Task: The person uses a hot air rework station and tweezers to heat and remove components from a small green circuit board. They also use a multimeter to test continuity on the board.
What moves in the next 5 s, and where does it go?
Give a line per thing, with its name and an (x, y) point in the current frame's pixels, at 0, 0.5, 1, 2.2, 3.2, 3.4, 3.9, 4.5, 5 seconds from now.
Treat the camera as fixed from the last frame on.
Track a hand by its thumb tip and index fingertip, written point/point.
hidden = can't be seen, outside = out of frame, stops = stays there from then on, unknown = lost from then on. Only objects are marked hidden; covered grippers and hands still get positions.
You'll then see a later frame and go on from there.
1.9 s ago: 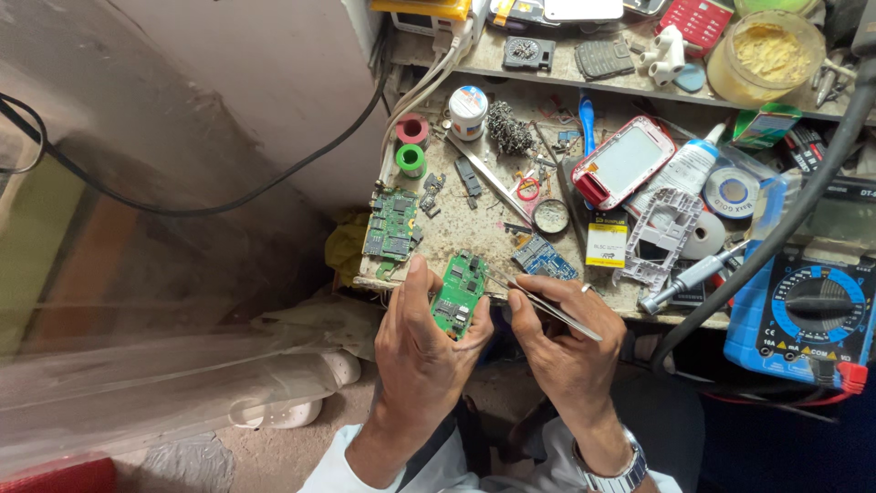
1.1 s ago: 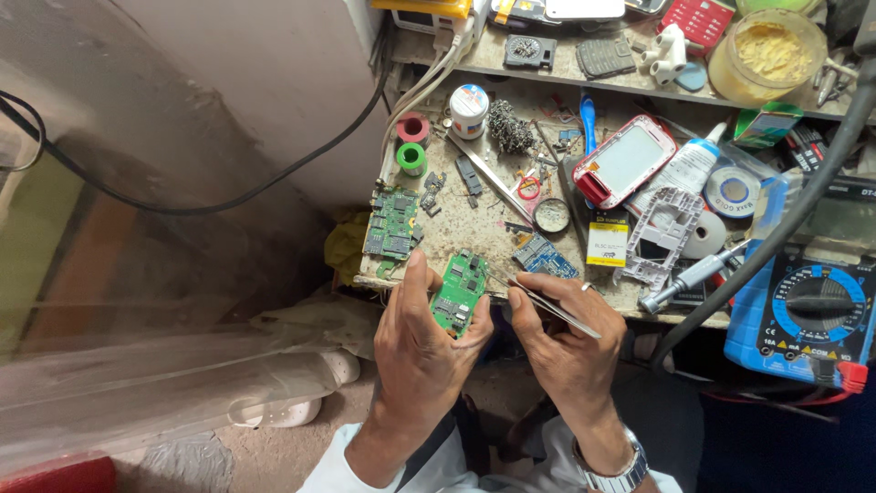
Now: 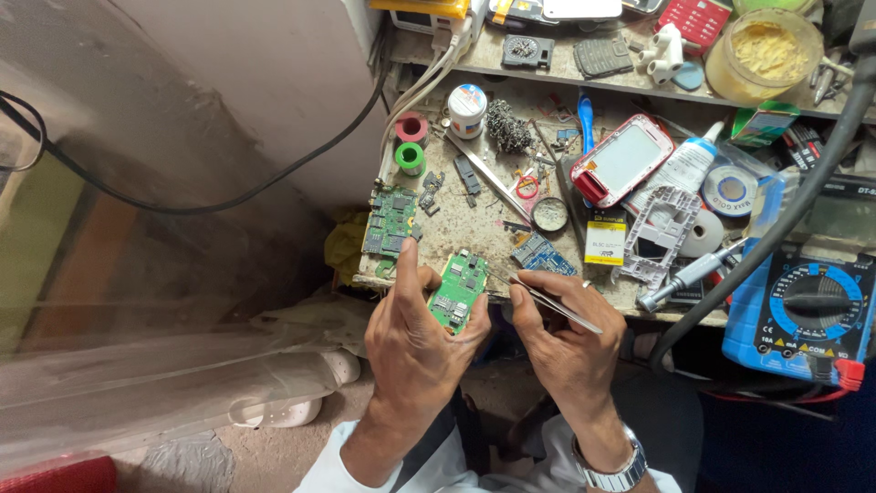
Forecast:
small green circuit board: (457, 290) (464, 278) (482, 263) stops
metal tweezers: (552, 303) (577, 291) (700, 278) (587, 253) stops
red multimeter probe: hidden hidden hidden hidden (620, 432) (585, 451) (514, 477) (532, 456) (532, 474)
black multimeter probe: hidden hidden hidden hidden hidden (618, 446) (532, 462) (539, 449) (550, 471)
left hand: (483, 298)/(406, 243) (480, 298)/(432, 220) (474, 278)/(481, 191) (442, 446)/(456, 412) outside/(522, 460) (569, 485)/(565, 429) (518, 483)/(525, 467) (515, 455)/(519, 412) (514, 467)/(515, 415)
right hand: (515, 288)/(527, 273) (551, 285)/(561, 267) (669, 271)/(655, 267) (582, 402)/(588, 396) (637, 399)/(619, 388) (668, 426)/(638, 410) (537, 478)/(542, 408) (582, 488)/(551, 456) (504, 471)/(513, 433)

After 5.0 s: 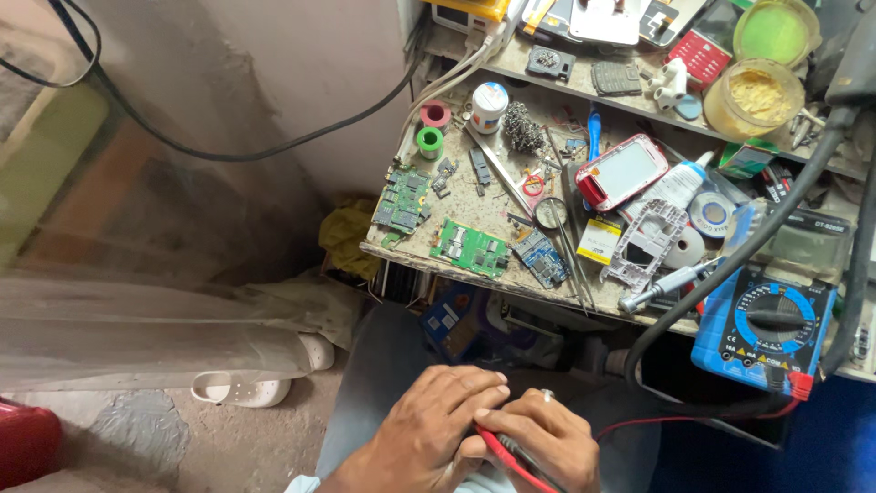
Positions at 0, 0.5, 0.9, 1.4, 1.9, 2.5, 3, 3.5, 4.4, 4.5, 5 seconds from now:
red multimeter probe: (501, 449) (424, 299) (409, 270) stops
black multimeter probe: (517, 449) (571, 314) (554, 298) (552, 296) (550, 293) stops
left hand: (484, 442)/(492, 392) (446, 294)/(443, 275) (447, 267)/(439, 254) stops
right hand: (473, 447)/(488, 410) (559, 315)/(580, 307) (544, 286)/(544, 285) (539, 278)/(539, 281) (536, 276)/(535, 278) stops

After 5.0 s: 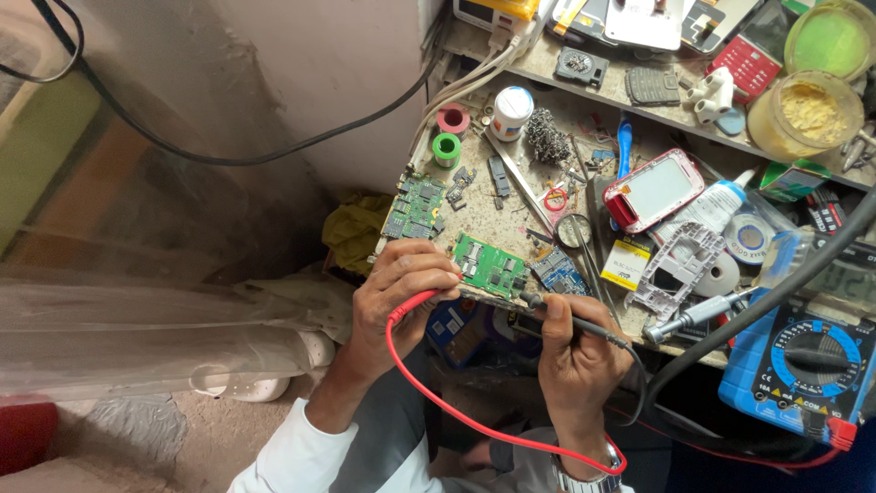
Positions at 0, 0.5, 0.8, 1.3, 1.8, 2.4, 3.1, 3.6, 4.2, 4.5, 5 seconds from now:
metal tweezers: (597, 271) (597, 271) (597, 271) (597, 271) (597, 271) (597, 271) (597, 271) (597, 271) (597, 271) (597, 271) (592, 290)
red multimeter probe: (418, 299) (418, 299) (418, 299) (419, 297) (524, 390) (554, 396) (534, 382) (525, 377) hidden hidden hidden
black multimeter probe: (569, 318) (569, 318) (569, 318) (573, 321) (550, 411) (596, 407) (574, 389) hidden hidden hidden hidden
right hand: (554, 299)/(553, 300) (555, 299)/(554, 301) (555, 298)/(555, 300) (564, 306)/(562, 304) (521, 406)/(528, 373) (593, 399)/(567, 386) (565, 377)/(543, 380) (549, 367)/(537, 356) (525, 358)/(523, 341) (539, 392)/(542, 383) (596, 325)/(610, 323)

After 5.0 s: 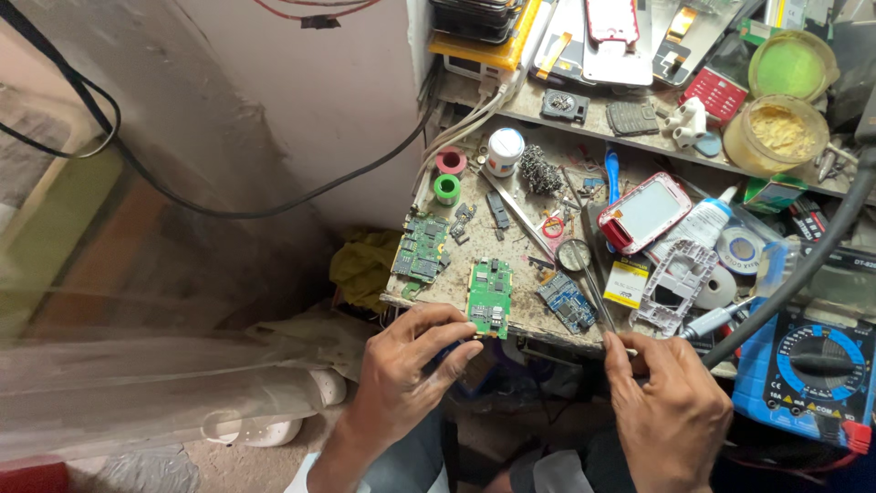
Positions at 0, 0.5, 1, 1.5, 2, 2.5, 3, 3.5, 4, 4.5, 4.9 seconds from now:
metal tweezers: (602, 310) (476, 321) (443, 236) (453, 236) (458, 240) (457, 240) (458, 242) (456, 241) (440, 238) (438, 239) (447, 236)
left hand: (478, 351)/(469, 327) (495, 346)/(509, 330) (470, 254)/(473, 247) (481, 253)/(473, 243) (484, 257)/(477, 246) (485, 258)/(478, 248) (486, 259)/(479, 249) (480, 255)/(475, 246) (461, 251)/(458, 240) (460, 249)/(459, 238) (477, 246)/(475, 233)
right hand: (608, 342)/(622, 340) (526, 370)/(529, 364) (546, 332)/(553, 324) (543, 327)/(550, 324) (540, 328)/(547, 324) (540, 328)/(547, 324) (539, 328)/(546, 324) (709, 381)/(711, 370) outside (861, 425)/outside (777, 413)/(796, 393)

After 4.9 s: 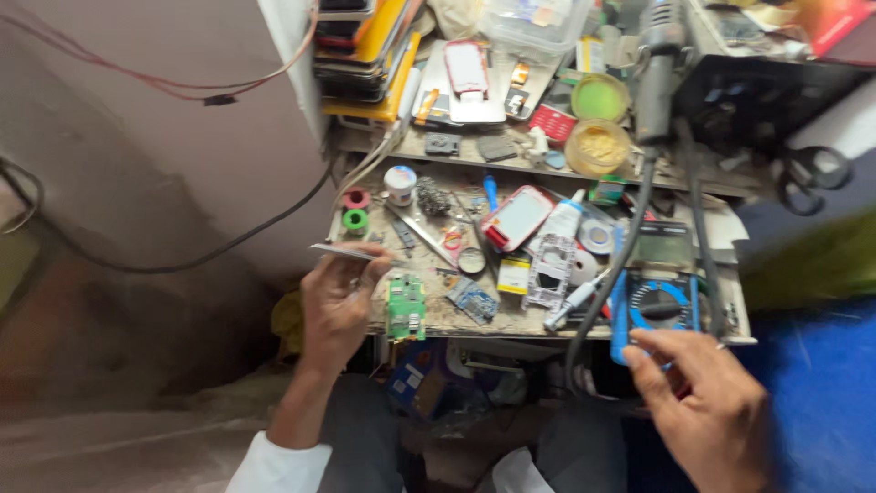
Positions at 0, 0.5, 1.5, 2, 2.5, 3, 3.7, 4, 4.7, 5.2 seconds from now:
metal tweezers: (353, 255) (432, 239) (369, 266) (351, 265) (349, 265) (341, 262) stops
blue digital multimeter: (658, 292) (658, 292) (658, 292) (658, 292) (658, 292) (667, 306) (746, 479) (619, 389) (620, 382) (620, 382)
left hand: (387, 263)/(384, 253) (450, 248)/(446, 238) (394, 272)/(386, 264) (378, 273)/(376, 262) (374, 273)/(374, 262) (371, 265)/(365, 261) (367, 263)/(359, 262) (366, 263)/(360, 256) (368, 263)/(366, 254) (366, 266)/(368, 257)
right hand: (634, 352)/(644, 333) (582, 404)/(589, 382) (695, 297)/(703, 283) (793, 123)/(823, 106) (774, 134)/(808, 134) (637, 362)/(718, 316) outside (622, 425)/(658, 374) (661, 407)/(706, 366) (838, 105)/(857, 111)

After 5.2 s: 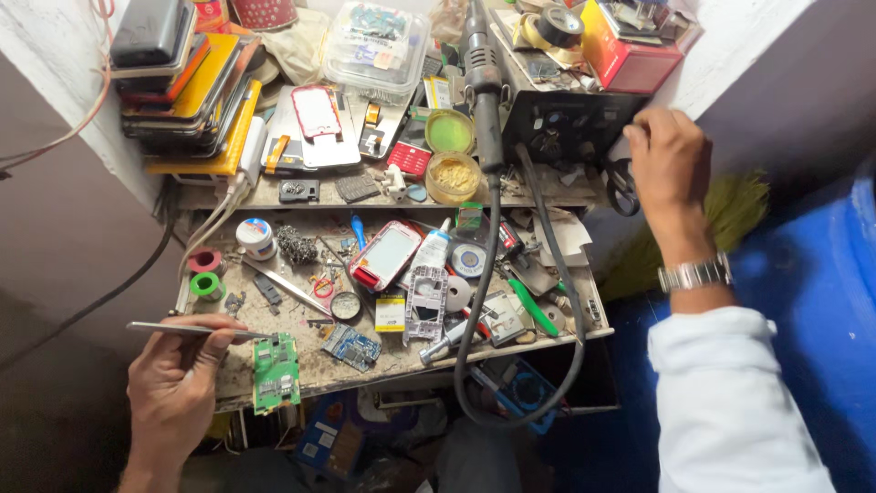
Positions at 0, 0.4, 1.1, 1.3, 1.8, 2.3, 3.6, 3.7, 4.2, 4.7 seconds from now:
metal tweezers: (192, 330) (196, 333) (195, 331) (194, 332) (193, 325) (214, 323) (376, 338) (397, 362) (168, 364) (187, 353)
gray hot air gun: (483, 85) (483, 85) (483, 85) (483, 85) (483, 85) (536, 62) (382, 294) (398, 314) (436, 295) (381, 255)
left hand: (226, 335)/(228, 324) (226, 336)/(227, 326) (228, 336)/(228, 327) (227, 335)/(229, 326) (232, 330)/(231, 320) (248, 323)/(244, 316) (405, 351)/(408, 387) (426, 385)/(439, 400) (165, 352)/(229, 336) (233, 348)/(216, 338)
right hand: (627, 126)/(640, 130) (625, 110)/(633, 114) (553, 162)/(565, 149) (554, 162)/(566, 148) (511, 153)/(532, 150) (539, 81)/(545, 70) outside/(429, 432) (441, 485)/(470, 403) (503, 319)/(501, 273) (416, 219)/(418, 208)

